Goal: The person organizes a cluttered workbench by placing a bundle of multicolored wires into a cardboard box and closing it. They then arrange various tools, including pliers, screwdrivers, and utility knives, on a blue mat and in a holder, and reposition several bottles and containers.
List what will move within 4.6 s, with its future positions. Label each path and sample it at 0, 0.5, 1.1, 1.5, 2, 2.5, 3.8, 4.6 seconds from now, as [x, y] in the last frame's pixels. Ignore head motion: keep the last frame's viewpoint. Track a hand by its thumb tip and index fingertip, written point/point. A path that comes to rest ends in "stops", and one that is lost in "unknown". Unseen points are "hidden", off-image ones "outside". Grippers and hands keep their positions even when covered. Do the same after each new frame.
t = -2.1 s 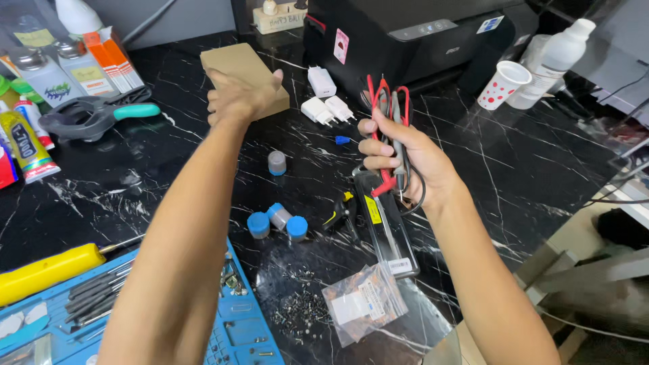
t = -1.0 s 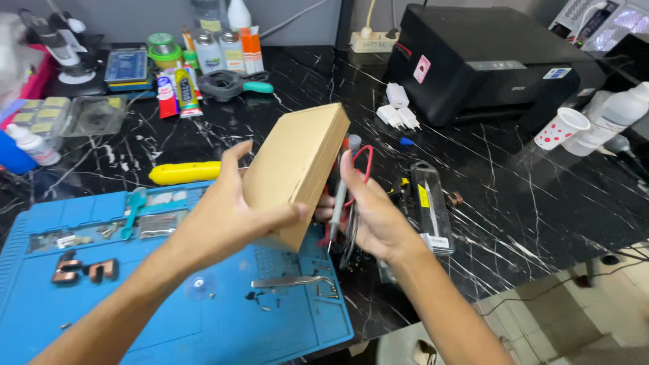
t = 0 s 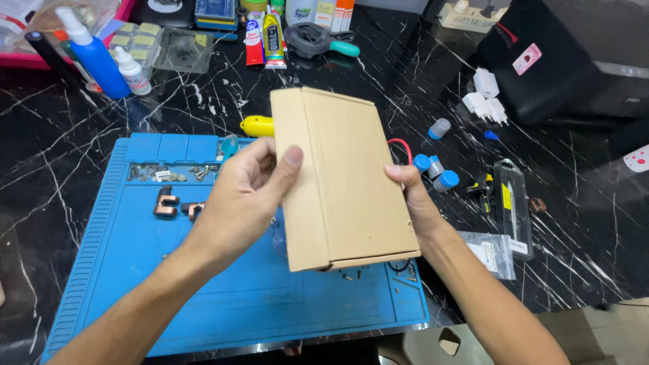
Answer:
brown cardboard box: [345, 180] [361, 216] [306, 278] outside [254, 350] [265, 313] [246, 332] [246, 332]
bundle of red and black test leads: [402, 162] [394, 159] [296, 177] [253, 211] [384, 274] [409, 308] [235, 353] [245, 336]
left hand: [296, 153]/[312, 156] [304, 177]/[269, 136] [244, 299]/[284, 279] outside/[238, 352] outside/[238, 350] [199, 252]/[230, 247] outside/[232, 311] [197, 342]/[212, 315]
right hand: [386, 170]/[348, 168] [394, 179]/[362, 183] [286, 190]/[269, 203] [234, 252]/[240, 214] [335, 283]/[371, 273] [360, 297]/[395, 309] outside/[191, 319] [273, 325]/[270, 327]

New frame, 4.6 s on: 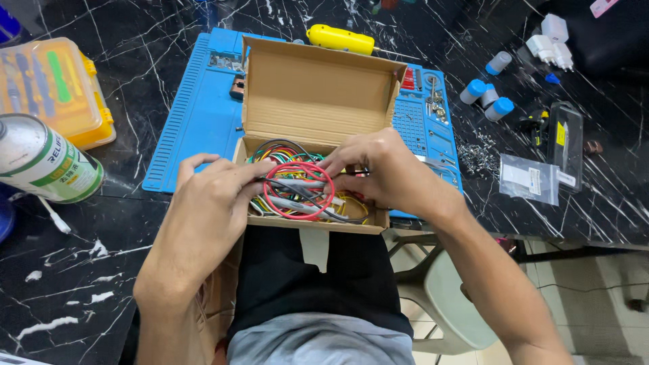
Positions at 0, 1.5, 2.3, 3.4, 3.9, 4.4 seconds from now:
bundle of red and black test leads: [300, 191] [312, 180] [321, 197] [302, 183] [318, 187] [330, 187]
left hand: [261, 186]/[274, 171] [327, 197]/[308, 163] [360, 239]/[296, 166] [306, 201]/[300, 170] [296, 198]/[323, 162] [286, 202]/[331, 175]
right hand: [325, 186]/[323, 185] [349, 203]/[316, 174] [309, 165]/[272, 160] [321, 209]/[309, 185] [344, 227]/[315, 185] [392, 101]/[396, 86]

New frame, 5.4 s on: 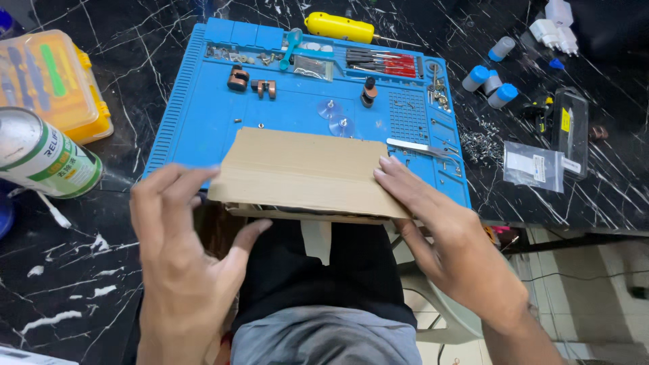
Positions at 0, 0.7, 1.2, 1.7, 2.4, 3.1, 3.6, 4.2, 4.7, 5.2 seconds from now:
brown cardboard box: [309, 174] [311, 183] [307, 165] [297, 145] [296, 146] [406, 174] [529, 71] outside outside outside
left hand: [262, 221]/[213, 170] [226, 214]/[253, 191] [218, 184]/[226, 158] [179, 151]/[211, 82] [248, 136]/[227, 134] [380, 182]/[366, 108] outside outside outside outside/[477, 5]
right hand: [402, 218]/[379, 176] [371, 229]/[371, 212] [388, 188]/[395, 155] [384, 142]/[381, 90] [395, 132]/[378, 130] [475, 189]/[417, 140] [571, 80]/[539, 82] outside [506, 8]/outside [507, 4]/outside

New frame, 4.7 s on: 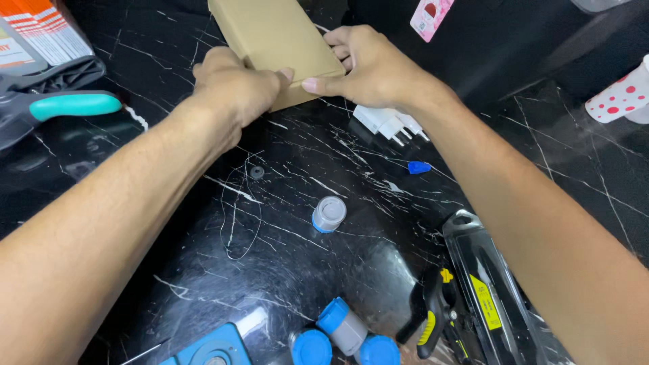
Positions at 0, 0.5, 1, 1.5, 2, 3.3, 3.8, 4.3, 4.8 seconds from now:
small copper screw clamp: [531, 282] [531, 282] [531, 282] [524, 275] [551, 271] outside outside outside outside
small copper screw clamp: hidden hidden hidden hidden hidden outside outside outside [22, 283]
clear tweezers case with yellow label: [492, 294] [492, 294] [492, 294] [489, 314] [534, 315] [514, 293] stops
left hand: [292, 72]/[254, 66] [286, 68]/[263, 89] [373, 151]/[334, 109] [475, 356]/[491, 244] [545, 328]/[532, 222] outside outside outside [32, 333]/outside
right hand: [305, 90]/[307, 50] [302, 84]/[297, 44] [459, 164]/[443, 116] [518, 309]/[499, 264] [562, 285]/[538, 247] outside outside outside outside

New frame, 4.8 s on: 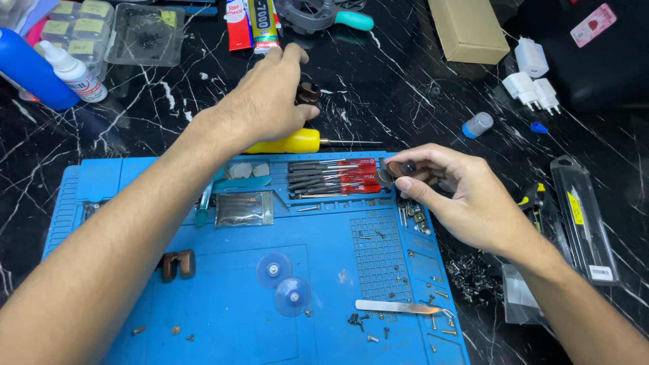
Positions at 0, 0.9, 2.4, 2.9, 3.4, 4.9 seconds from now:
small copper screw clamp: [396, 173] [391, 163] [317, 44] [306, 34] [298, 37] [298, 37]
small copper screw clamp: [308, 94] [317, 88] [295, 35] [295, 34] hidden hidden
left hand: [316, 115]/[305, 60] [319, 105]/[324, 92] [304, 54]/[300, 20] [293, 49]/[293, 34] [285, 63]/[263, 29] [330, 65]/[313, 48]
right hand: [398, 185]/[387, 163] [397, 175]/[384, 153] [309, 62]/[322, 28] [300, 47]/[310, 38] [296, 32]/[307, 12] [330, 48]/[337, 45]

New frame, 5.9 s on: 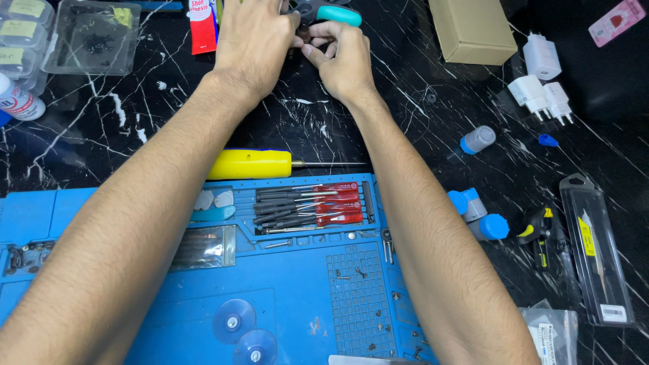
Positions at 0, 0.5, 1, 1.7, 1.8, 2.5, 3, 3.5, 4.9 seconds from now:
black and yellow spring clamp: [537, 229] [537, 229] [537, 229] [548, 227] [556, 231] [387, 134] [331, 44] [322, 43] [428, 84]
clear tweezers case with yellow label: [594, 249] [594, 249] [594, 249] [594, 249] [594, 249] [594, 249] [594, 249] [594, 249] outside
right hand: [300, 48]/[304, 34] [300, 47]/[307, 27] [425, 140]/[421, 112] [514, 242]/[527, 228] [527, 239]/[535, 233] [386, 150]/[389, 111] [346, 63]/[334, 31] [338, 55]/[331, 16] [599, 260]/[646, 230]

